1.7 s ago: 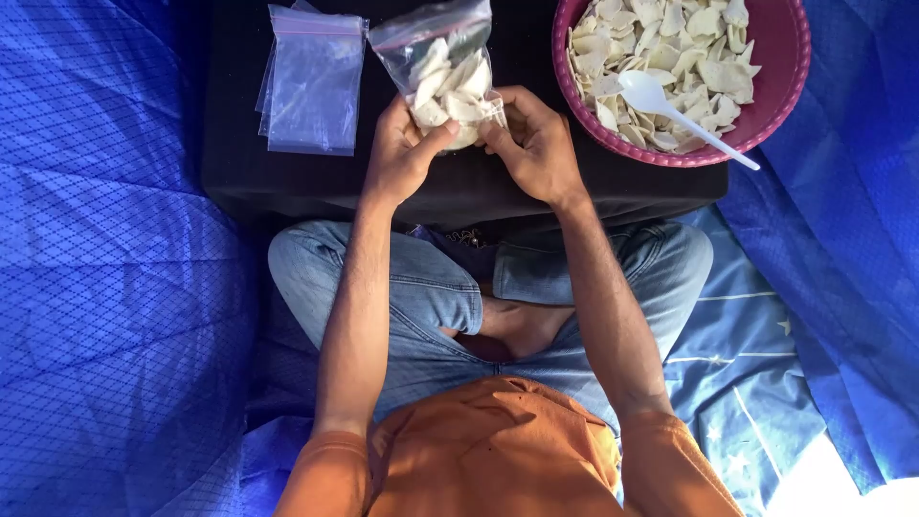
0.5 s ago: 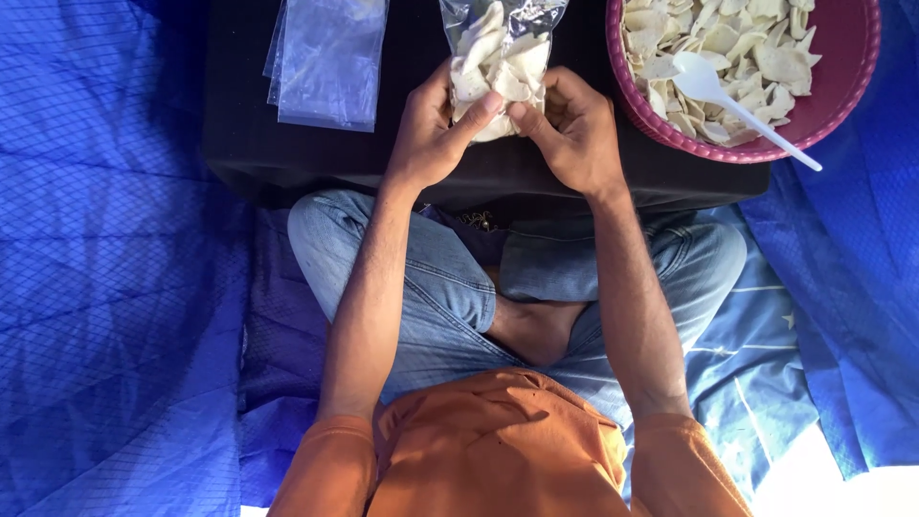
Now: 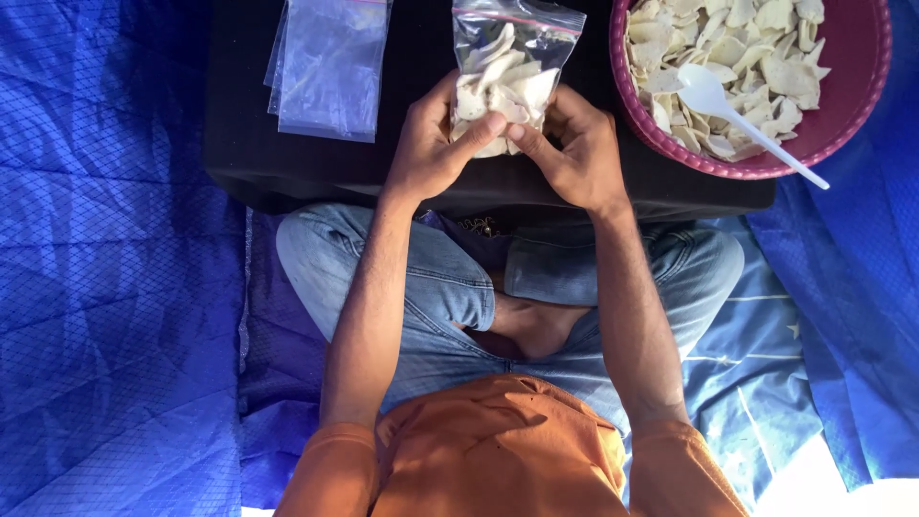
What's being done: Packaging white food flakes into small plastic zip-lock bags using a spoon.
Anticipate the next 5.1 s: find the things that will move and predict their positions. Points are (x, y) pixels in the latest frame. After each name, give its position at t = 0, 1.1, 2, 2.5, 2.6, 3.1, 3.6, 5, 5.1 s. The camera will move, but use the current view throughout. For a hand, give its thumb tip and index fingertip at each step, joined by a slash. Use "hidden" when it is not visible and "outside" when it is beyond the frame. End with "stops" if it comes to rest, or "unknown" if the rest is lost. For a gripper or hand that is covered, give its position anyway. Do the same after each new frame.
clear zip-lock bag with white flakes: (510, 78) (491, 89) (480, 61) (453, 66) (459, 72) (483, 101) (532, 140) (589, 179) (591, 179)
white plastic spoon: (741, 122) (741, 122) (741, 122) (741, 122) (741, 122) (785, 94) (775, 117) (707, 109) (678, 136)
left hand: (497, 125)/(496, 85) (497, 123)/(485, 72) (490, 111)/(480, 80) (474, 84)/(449, 39) (472, 88)/(452, 55) (483, 106)/(486, 74) (537, 149)/(538, 106) (585, 198)/(595, 157) (587, 199)/(595, 156)
right hand: (511, 134)/(516, 104) (508, 132)/(517, 112) (513, 133)/(509, 95) (546, 145)/(543, 123) (603, 139)/(610, 122) (813, 99)/(804, 86) (791, 117)/(786, 109) (740, 103)/(745, 98) (700, 133)/(702, 119)

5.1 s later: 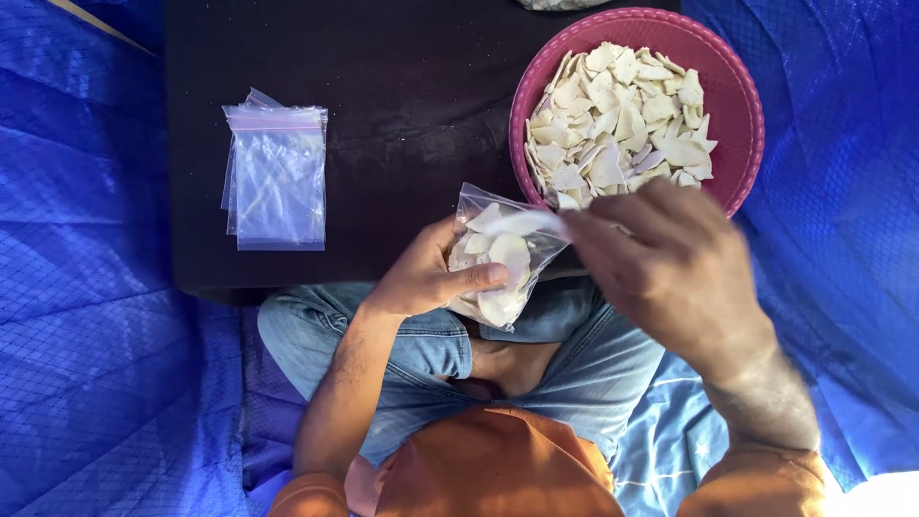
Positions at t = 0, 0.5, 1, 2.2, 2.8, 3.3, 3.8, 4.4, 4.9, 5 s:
clear zip-lock bag with white flakes: (501, 258) (454, 236) (457, 239) (467, 247) (499, 265) (495, 261) (443, 217) (445, 220) (445, 228) (444, 228)
white plastic spoon: (559, 223) (681, 175) (672, 166) (669, 196) (616, 200) (599, 220) (662, 159) (659, 163) (646, 180) (648, 182)
left hand: (497, 280)/(505, 233) (459, 250)/(462, 200) (462, 256)/(467, 206) (464, 252)/(476, 214) (496, 272)/(508, 232) (492, 272)/(502, 237) (429, 207)/(440, 194) (380, 180)/(450, 182) (363, 179)/(455, 185) (369, 179)/(451, 184)
right hand: (573, 222)/(571, 210) (704, 162)/(705, 168) (683, 173)/(682, 161) (682, 212)/(677, 191) (634, 204)/(625, 193) (619, 219)/(612, 219) (683, 149)/(681, 150) (680, 170)/(672, 155) (667, 184)/(663, 171) (669, 189)/(666, 175)

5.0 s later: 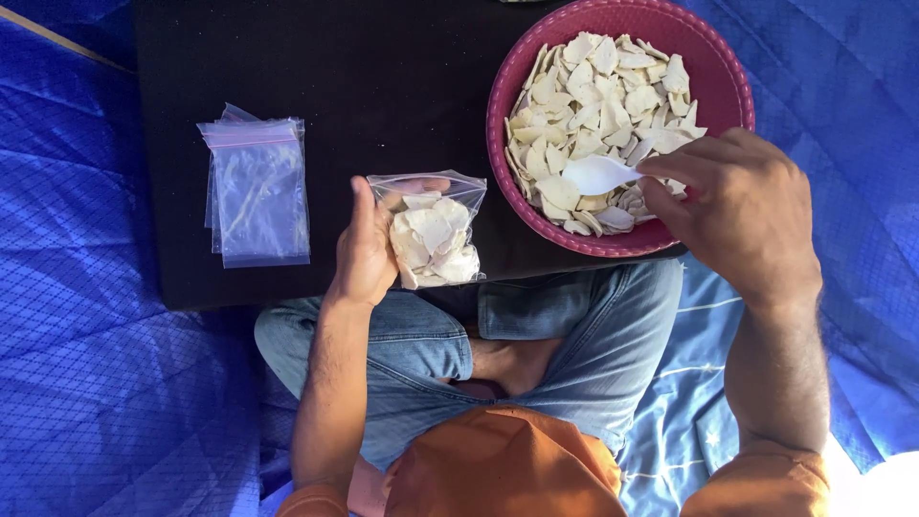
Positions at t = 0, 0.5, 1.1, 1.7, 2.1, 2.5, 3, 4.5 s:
clear zip-lock bag with white flakes: (431, 230) (441, 237) (479, 265) (482, 270) (477, 273) (448, 243) (427, 224) (375, 191)
white plastic spoon: (638, 172) (621, 187) (604, 188) (545, 234) (512, 231) (628, 141) (622, 158) (622, 158)
left hand: (351, 185)/(437, 185) (376, 188)/(456, 198) (432, 208)/(498, 231) (438, 219)/(490, 235) (456, 249)/(493, 237) (449, 239)/(460, 209) (397, 196)/(421, 168) (400, 230)/(381, 193)
right hand: (659, 178)/(656, 164) (640, 193)/(631, 174) (627, 201)/(611, 174) (561, 231)/(553, 224) (534, 237)/(516, 217) (640, 154)/(642, 131) (541, 214)/(552, 196) (417, 238)/(412, 194)

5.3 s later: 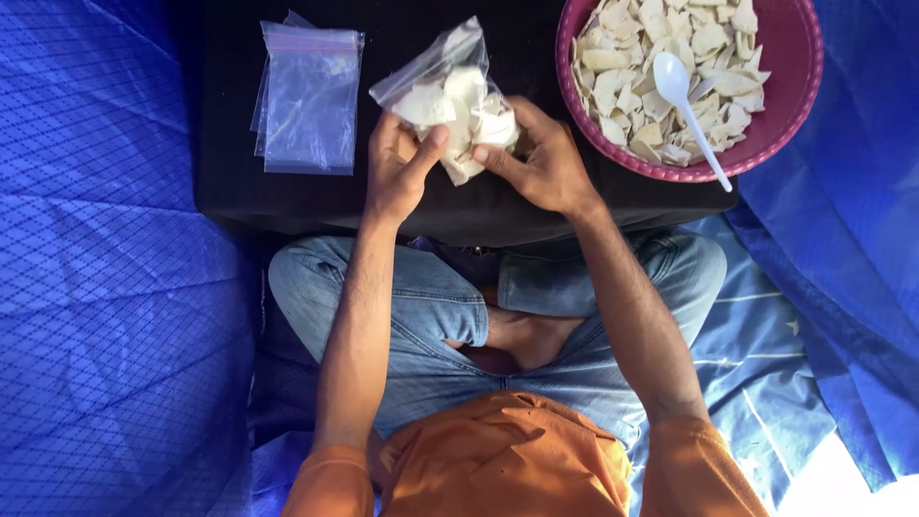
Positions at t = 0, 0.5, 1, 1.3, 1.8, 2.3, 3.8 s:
clear zip-lock bag with white flakes: (452, 103) (448, 101) (445, 109) (435, 118) (458, 116) (445, 93) (486, 156)
white plastic spoon: (689, 115) (689, 115) (689, 115) (689, 115) (689, 115) (689, 115) (563, 120)
left hand: (442, 139)/(433, 94) (437, 119)/(426, 80) (479, 160)/(446, 97) (460, 148)/(438, 100) (474, 152)/(438, 72) (427, 123)/(423, 71) (458, 209)/(481, 138)
right hand: (476, 157)/(482, 115) (472, 153)/(477, 108) (471, 161)/(475, 123) (474, 172)/(492, 118) (473, 171)/(500, 143) (657, 112)/(671, 93) (584, 131)/(577, 110)

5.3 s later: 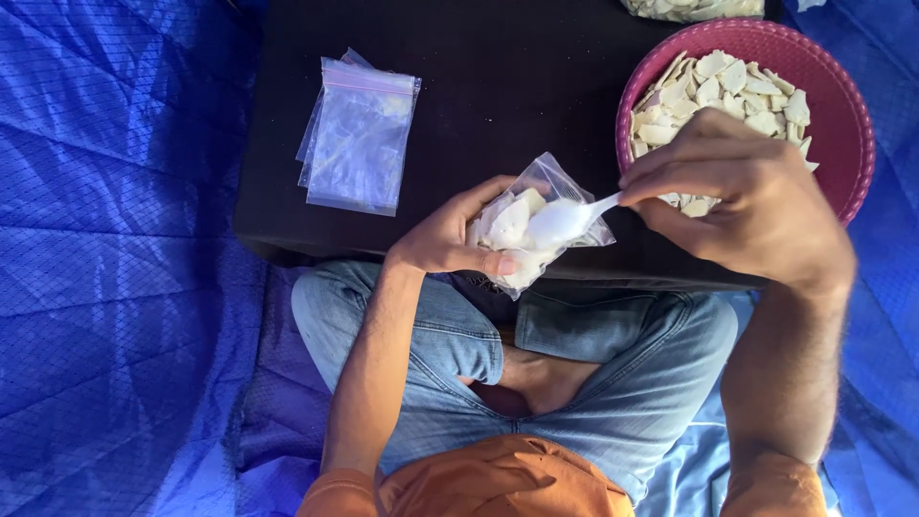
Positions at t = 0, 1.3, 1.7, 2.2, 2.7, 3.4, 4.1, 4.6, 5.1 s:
clear zip-lock bag with white flakes: (528, 225) (525, 219) (525, 221) (525, 219) (523, 215) (510, 202) (502, 224) (523, 230) (507, 213)
white plastic spoon: (603, 205) (586, 187) (585, 183) (593, 171) (597, 175) (618, 121) (586, 224) (567, 149) (616, 152)
left hand: (505, 278)/(539, 192) (503, 259)/(528, 177) (506, 257)/(528, 182) (507, 244)/(526, 183) (509, 238)/(528, 184) (493, 210)/(506, 173) (469, 211)/(512, 163) (506, 246)/(522, 204) (505, 235)/(527, 201)
right hand: (648, 212)/(630, 198) (622, 191)/(613, 183) (624, 188)/(614, 177) (632, 179)/(625, 159) (636, 173)/(631, 164) (626, 140)/(627, 117) (517, 223)/(544, 216) (533, 176)/(541, 109) (644, 136)/(669, 128)

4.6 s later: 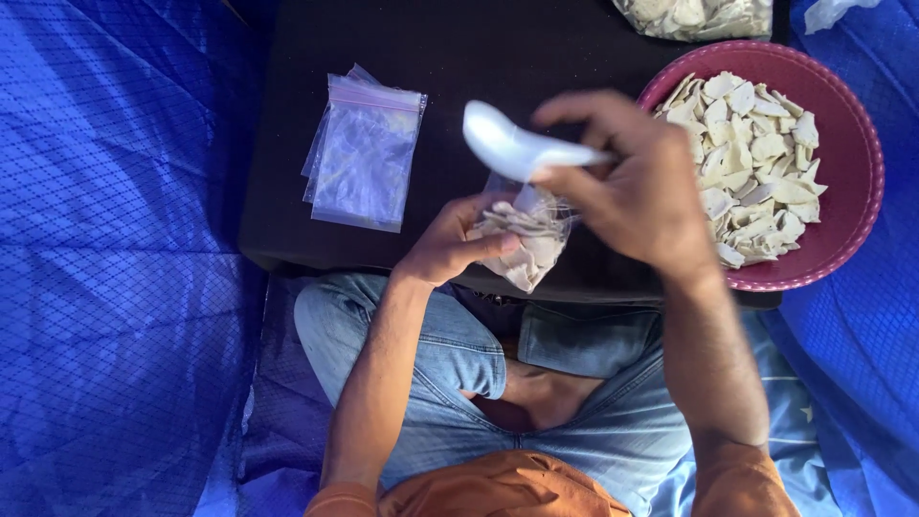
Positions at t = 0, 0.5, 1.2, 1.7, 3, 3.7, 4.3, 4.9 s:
clear zip-lock bag with white flakes: (526, 234) (510, 216) (517, 231) (513, 216) (545, 225) (547, 222) (565, 248) (567, 255)
white plastic spoon: (570, 154) (620, 156) (609, 167) (813, 172) (818, 222) (775, 229) (747, 188) (693, 206)
left hand: (509, 249)/(525, 207) (507, 239)/(531, 204) (507, 246)/(518, 202) (508, 222)/(524, 194) (539, 230)/(550, 188) (546, 251)/(559, 186) (560, 282)/(566, 229) (560, 296)/(570, 244)
right hand: (535, 180)/(543, 114) (648, 141)/(673, 133) (632, 158)/(648, 157) (856, 174)/(879, 181) (852, 222)/(871, 222) (804, 224)/(822, 219) (775, 179)/(793, 178) (717, 198)/(739, 202)

